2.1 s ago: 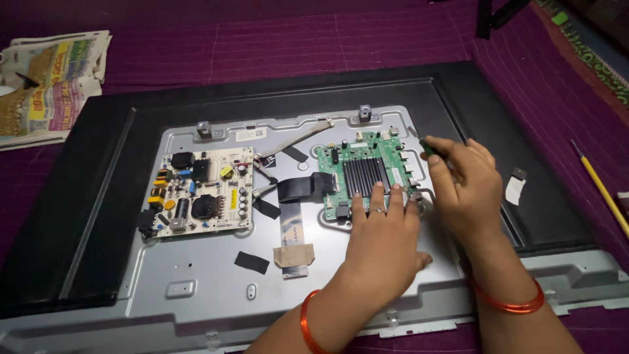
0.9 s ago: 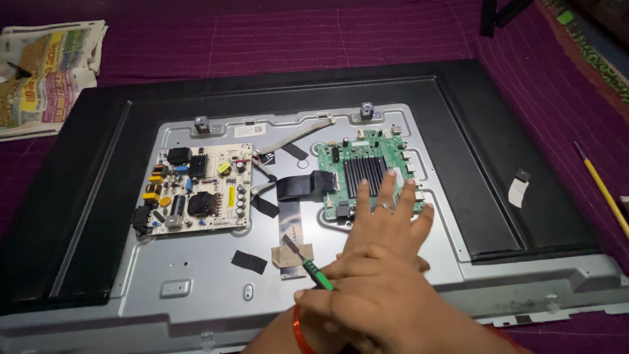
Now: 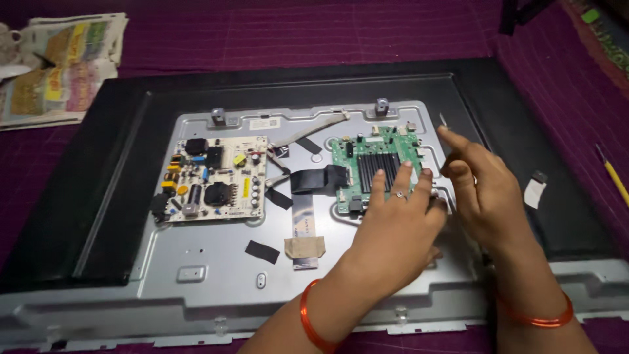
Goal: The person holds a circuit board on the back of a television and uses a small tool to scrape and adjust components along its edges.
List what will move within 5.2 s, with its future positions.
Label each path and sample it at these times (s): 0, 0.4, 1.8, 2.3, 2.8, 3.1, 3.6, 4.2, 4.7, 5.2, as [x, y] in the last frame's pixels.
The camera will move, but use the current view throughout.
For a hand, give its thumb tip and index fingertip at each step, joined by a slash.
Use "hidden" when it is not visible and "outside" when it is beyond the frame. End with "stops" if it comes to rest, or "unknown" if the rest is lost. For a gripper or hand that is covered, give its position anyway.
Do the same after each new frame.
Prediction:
green-handled metal scraper tool: [455, 149] [443, 158] [471, 170] [466, 177] [494, 170] [479, 171] [466, 175] stops
left hand: [437, 255]/[439, 198] [436, 253]/[434, 204] [432, 259]/[422, 191] [433, 257]/[422, 196] [432, 259]/[422, 202] [428, 253]/[423, 203] [427, 250]/[423, 207] [429, 252]/[422, 205] [463, 312]/[462, 238] [442, 269]/[427, 200]
right hand: [452, 157]/[447, 127] [440, 158]/[433, 138] [456, 161]/[455, 166] [452, 170]/[447, 168] [473, 159]/[464, 162] [467, 161]/[459, 164] [446, 168]/[446, 162] [443, 166]/[443, 159] [449, 161]/[448, 154] [444, 166]/[445, 162]

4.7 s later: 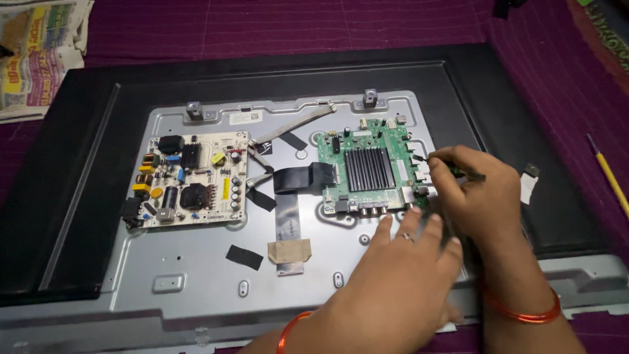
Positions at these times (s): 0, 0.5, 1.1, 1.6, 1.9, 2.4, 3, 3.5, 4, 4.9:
left hand: [451, 319]/[450, 241] [429, 272]/[414, 201] [427, 269]/[413, 205] [428, 267]/[413, 205] [429, 264]/[412, 213] [415, 255]/[403, 188] [416, 253]/[405, 185] [414, 252]/[403, 186] [416, 251]/[402, 186] [437, 260]/[427, 187]
right hand: [436, 160]/[436, 151] [431, 164]/[432, 160] [440, 164]/[437, 157] [432, 165]/[431, 161] [433, 168]/[432, 163] [443, 166]/[440, 163] [432, 172]/[433, 164] [431, 169]/[432, 163] [429, 167]/[431, 164] [440, 168]/[417, 163]

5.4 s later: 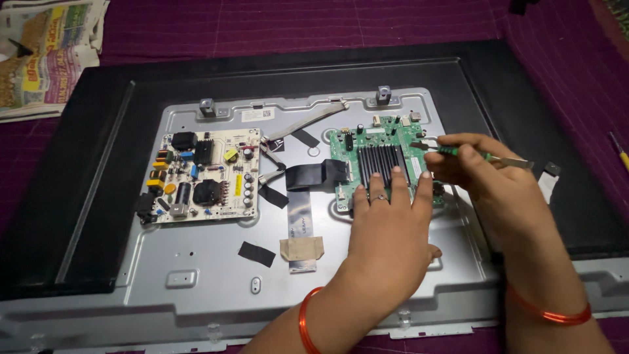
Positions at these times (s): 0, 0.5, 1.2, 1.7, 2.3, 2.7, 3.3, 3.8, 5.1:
green-handled metal scraper tool: [470, 154] [461, 159] [466, 155] [442, 169] [435, 175] [478, 159] [469, 160] [468, 160] [464, 162]
left hand: [437, 255]/[422, 174] [434, 255]/[417, 186] [473, 272]/[451, 190] [437, 239]/[405, 162] [417, 230]/[383, 163] [448, 247]/[432, 170] [449, 263]/[446, 188] [449, 267]/[442, 194] [452, 266]/[444, 198]
right hand: [469, 145]/[446, 142] [454, 155]/[434, 148] [464, 148]/[441, 145] [439, 168]/[420, 154] [425, 173]/[405, 159] [476, 155]/[450, 144] [461, 158]/[446, 151] [457, 158]/[442, 150] [453, 159]/[437, 150]

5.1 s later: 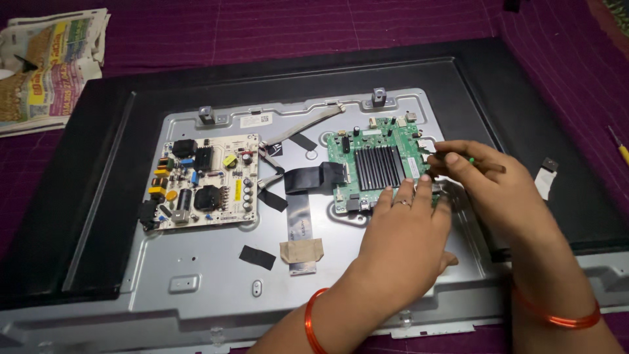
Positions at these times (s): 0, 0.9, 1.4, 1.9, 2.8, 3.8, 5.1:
green-handled metal scraper tool: [462, 159] [444, 168] [446, 164] [450, 162] [445, 165] [450, 171] [456, 163]
left hand: [452, 263]/[442, 196] [432, 240]/[404, 178] [438, 241]/[411, 181] [452, 236]/[427, 173] [431, 242]/[402, 185] [433, 240]/[403, 189] [431, 243]/[402, 191]
right hand: [451, 157]/[435, 148] [434, 168]/[419, 157] [436, 163]/[422, 151] [439, 163]/[422, 150] [433, 160]/[419, 155] [432, 162]/[429, 165] [443, 152]/[441, 160]

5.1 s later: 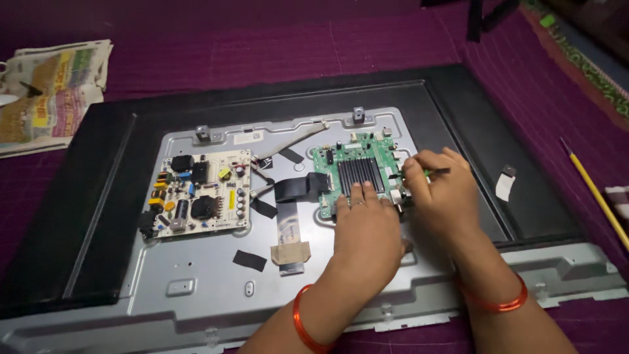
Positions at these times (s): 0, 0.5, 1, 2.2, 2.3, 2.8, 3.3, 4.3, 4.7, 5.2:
green-handled metal scraper tool: [423, 173] [435, 173] [437, 175] [427, 178] [426, 179] [433, 178] stops
left hand: [406, 247]/[379, 201] [409, 251]/[380, 205] [405, 248]/[390, 190] stops
right hand: [410, 164]/[410, 171] [419, 163]/[417, 169] [418, 173]/[419, 170] [408, 175]/[409, 173] [409, 177]/[408, 177] [415, 175]/[416, 175] [412, 178]/[415, 176] [415, 182]/[417, 183] [416, 180]/[416, 179] [416, 178]/[416, 177]

